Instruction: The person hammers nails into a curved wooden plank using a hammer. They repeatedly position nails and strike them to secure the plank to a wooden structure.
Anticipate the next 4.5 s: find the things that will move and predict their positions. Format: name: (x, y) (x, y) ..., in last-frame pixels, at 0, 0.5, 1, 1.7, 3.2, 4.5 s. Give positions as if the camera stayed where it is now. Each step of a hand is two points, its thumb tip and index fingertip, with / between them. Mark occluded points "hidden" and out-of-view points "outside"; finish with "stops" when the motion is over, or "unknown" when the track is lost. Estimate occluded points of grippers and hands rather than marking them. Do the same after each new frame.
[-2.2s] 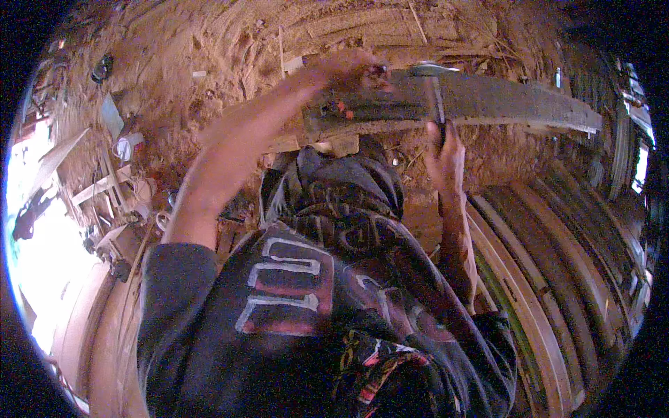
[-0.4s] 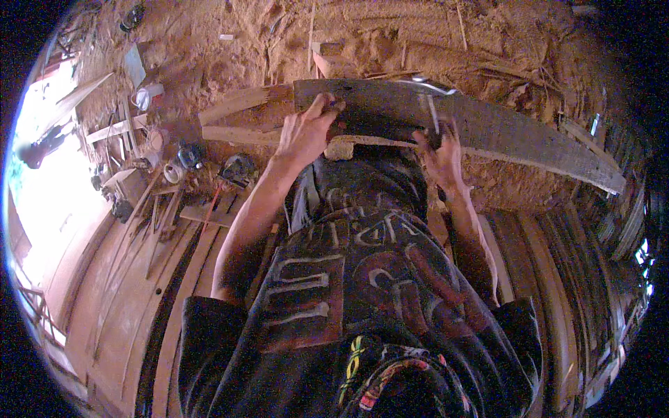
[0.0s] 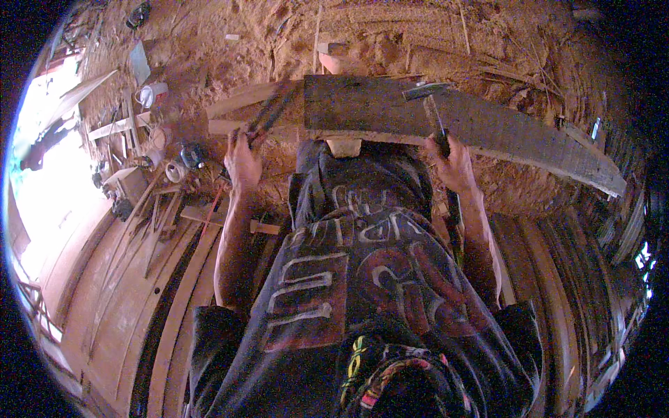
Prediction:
metal hammer with dark handle: (435, 119) (361, 115) (435, 126) (433, 127) (347, 132) (361, 35)
long black pincers with orange bands: (267, 115) (242, 99) stops
thin nail-like metal punch: (333, 102) (318, 96) (301, 91) (317, 89) (297, 89) (298, 89)
left hand: (260, 138)/(247, 127) (246, 124)/(233, 125) (294, 86)/(299, 83) (310, 94)/(319, 84) (306, 96)/(306, 92) (306, 95)/(303, 92)
right hand: (428, 143)/(437, 140) (372, 128)/(381, 123) (439, 144)/(448, 138) (435, 148)/(443, 141) (365, 129)/(356, 105) (387, 89)/(396, 69)

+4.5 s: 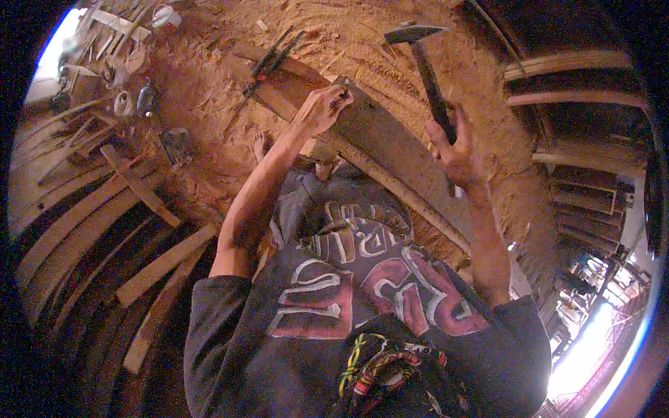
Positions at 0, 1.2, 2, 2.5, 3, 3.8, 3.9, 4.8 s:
metal hammer with dark handle: (432, 86) (426, 146) (451, 176) (474, 178) (424, 158) (427, 168) (485, 186) (457, 177)
thin nail-like metal punch: (345, 90) (339, 96) (397, 105) (402, 111) (398, 115) (398, 118) (400, 113) (391, 124)
left hand: (349, 98)/(346, 95) (342, 92)/(342, 94) (392, 108)/(397, 107) (398, 116)/(397, 114) (392, 121)/(392, 115) (391, 126)/(395, 121) (394, 117)/(397, 111) (416, 120)/(405, 131)
right hand: (427, 127)/(431, 121) (412, 168)/(408, 179) (425, 199)/(423, 197) (431, 195)/(433, 191) (408, 191)/(420, 191) (417, 197)/(421, 203) (443, 207)/(439, 206) (440, 184)/(456, 183)

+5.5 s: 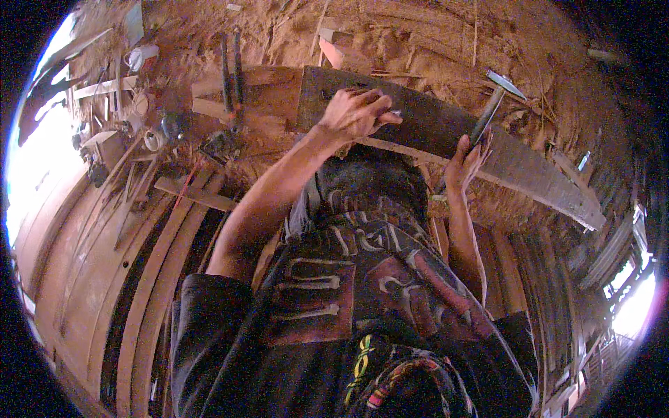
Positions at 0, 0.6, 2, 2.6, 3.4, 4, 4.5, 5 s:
metal hammer with dark handle: (486, 115) (488, 115) (384, 95) (389, 87) (423, 75) (426, 73) (429, 70) (437, 47)
thin nail-like metal punch: (389, 112) (313, 78) (324, 67) (330, 67) (321, 63) (291, 86) (304, 80) (319, 66)
left hand: (392, 112)/(383, 107) (313, 73)/(319, 69) (323, 73)/(330, 67) (332, 77)/(338, 72) (330, 33)/(319, 46) (280, 74)/(286, 72) (301, 73)/(299, 69) (327, 70)/(331, 67)
right hand: (465, 136)/(486, 127) (468, 135)/(487, 126) (408, 163)/(428, 131) (417, 138)/(430, 110) (396, 115)/(426, 99) (399, 115)/(429, 96) (412, 118)/(432, 95) (402, 134)/(412, 86)

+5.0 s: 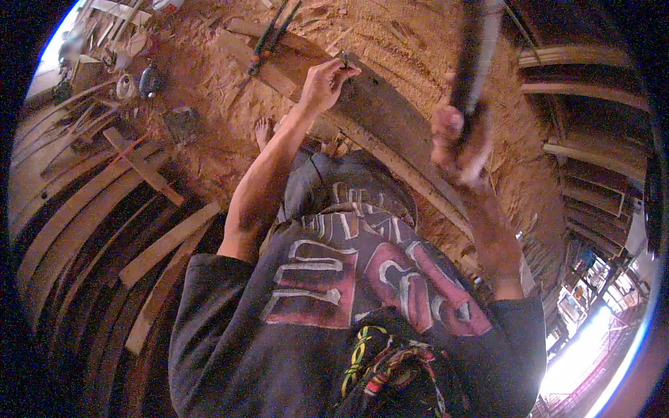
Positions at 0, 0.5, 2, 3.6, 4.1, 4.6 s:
metal hammer with dark handle: (473, 57) (391, 76) (416, 110) (429, 129) (464, 134) (400, 123)
thin nail-like metal punch: (344, 64) (346, 67) (317, 82) (361, 63) (370, 75) (368, 77)
left hand: (347, 70)/(353, 68) (345, 69)/(349, 69) (304, 80)/(308, 76) (364, 65)/(361, 63) (366, 82)/(368, 79) (365, 83)/(368, 82)
right hand: (431, 103)/(442, 80) (422, 112)/(428, 93) (398, 129)/(409, 132) (406, 149)/(411, 154) (418, 154)/(425, 148) (412, 159)/(424, 149)

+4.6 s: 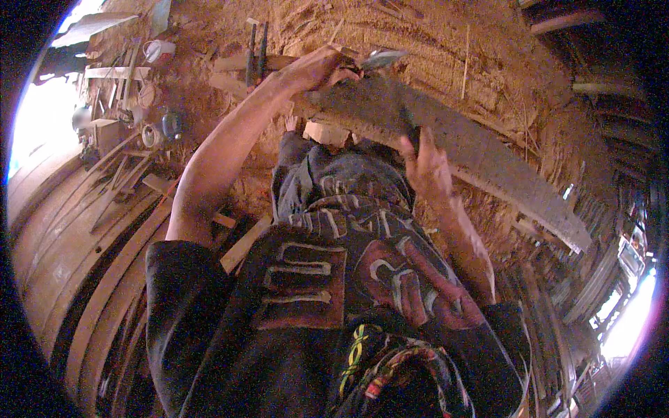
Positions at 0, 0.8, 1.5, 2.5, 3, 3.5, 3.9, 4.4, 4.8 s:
metal hammer with dark handle: (400, 108) (469, 113) (469, 121) (465, 112) (463, 104) (412, 105) (449, 99) (465, 120) (453, 98)
thin nail-like metal punch: (355, 70) (341, 85) (355, 94) (320, 63) (333, 70) (346, 75) (343, 74) (348, 71) (339, 77)
left hand: (353, 78)/(358, 74) (377, 69)/(373, 68) (408, 80)/(399, 89) (322, 60)/(325, 59) (333, 74)/(338, 68) (341, 81)/(345, 75) (337, 79)/(341, 75) (337, 79)/(341, 71) (351, 77)/(348, 62)
right hand: (422, 141)/(432, 128) (453, 126)/(462, 125) (454, 136)/(468, 130) (449, 125)/(461, 124) (447, 125)/(461, 119) (412, 148)/(420, 128) (418, 144)/(427, 131) (408, 139)/(418, 130) (430, 121)/(439, 122)

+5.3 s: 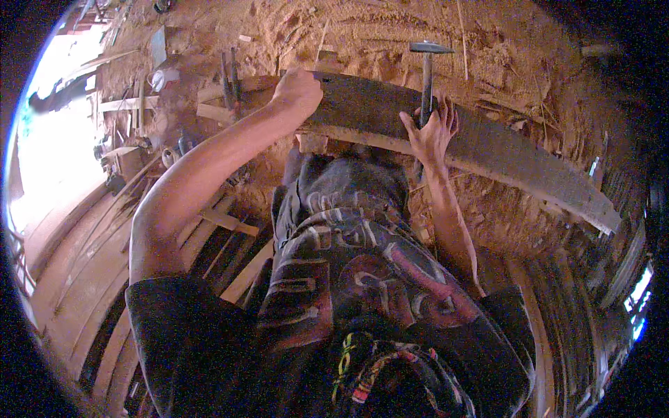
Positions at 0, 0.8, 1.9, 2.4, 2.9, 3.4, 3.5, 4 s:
metal hammer with dark handle: (426, 92) (430, 96) (437, 90) (426, 98) (401, 110) (422, 110) (533, 157) (403, 112)
thin nail-like metal punch: (318, 83) (281, 112) (309, 71) (319, 71) (344, 73) (351, 73) (347, 72) (352, 75)
left hand: (302, 99)/(300, 99) (273, 122)/(273, 116) (314, 71)/(313, 70) (320, 72)/(324, 68) (343, 84)/(347, 79) (348, 83)/(356, 75) (347, 85)/(354, 77) (340, 84)/(345, 77)
right hand: (402, 114)/(436, 93) (403, 121)/(430, 108) (407, 115)/(428, 112) (398, 132)/(421, 115) (398, 146)/(409, 137) (409, 160)/(428, 152) (430, 167)/(438, 157) (397, 151)/(412, 145)

